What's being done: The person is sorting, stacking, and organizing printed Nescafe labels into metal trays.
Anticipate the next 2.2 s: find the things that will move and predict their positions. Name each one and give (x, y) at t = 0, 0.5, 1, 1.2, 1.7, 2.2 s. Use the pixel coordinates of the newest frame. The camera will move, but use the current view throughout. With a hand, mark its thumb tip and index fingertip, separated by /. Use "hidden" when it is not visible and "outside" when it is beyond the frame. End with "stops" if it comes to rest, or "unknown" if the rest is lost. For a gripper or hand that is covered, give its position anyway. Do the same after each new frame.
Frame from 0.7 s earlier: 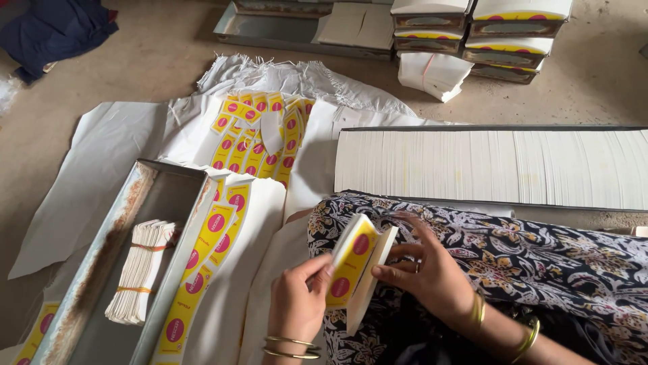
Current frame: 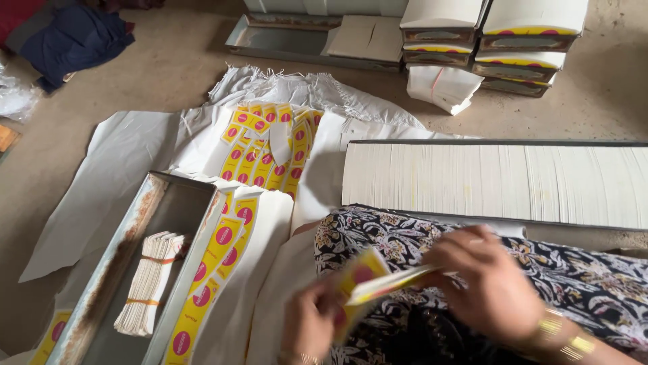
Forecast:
small stack of yellow Nescafe labels: (377, 284) (350, 259) (343, 264) (347, 260) (616, 151) outside
left hand: (343, 303)/(349, 282) (315, 276)/(303, 243) (281, 294)/(296, 235) (321, 272)/(321, 245) (577, 145)/(585, 133) outside
right hand: (420, 283)/(419, 272) (382, 253)/(372, 234) (372, 264)/(354, 240) (376, 263)/(362, 241) outside outside

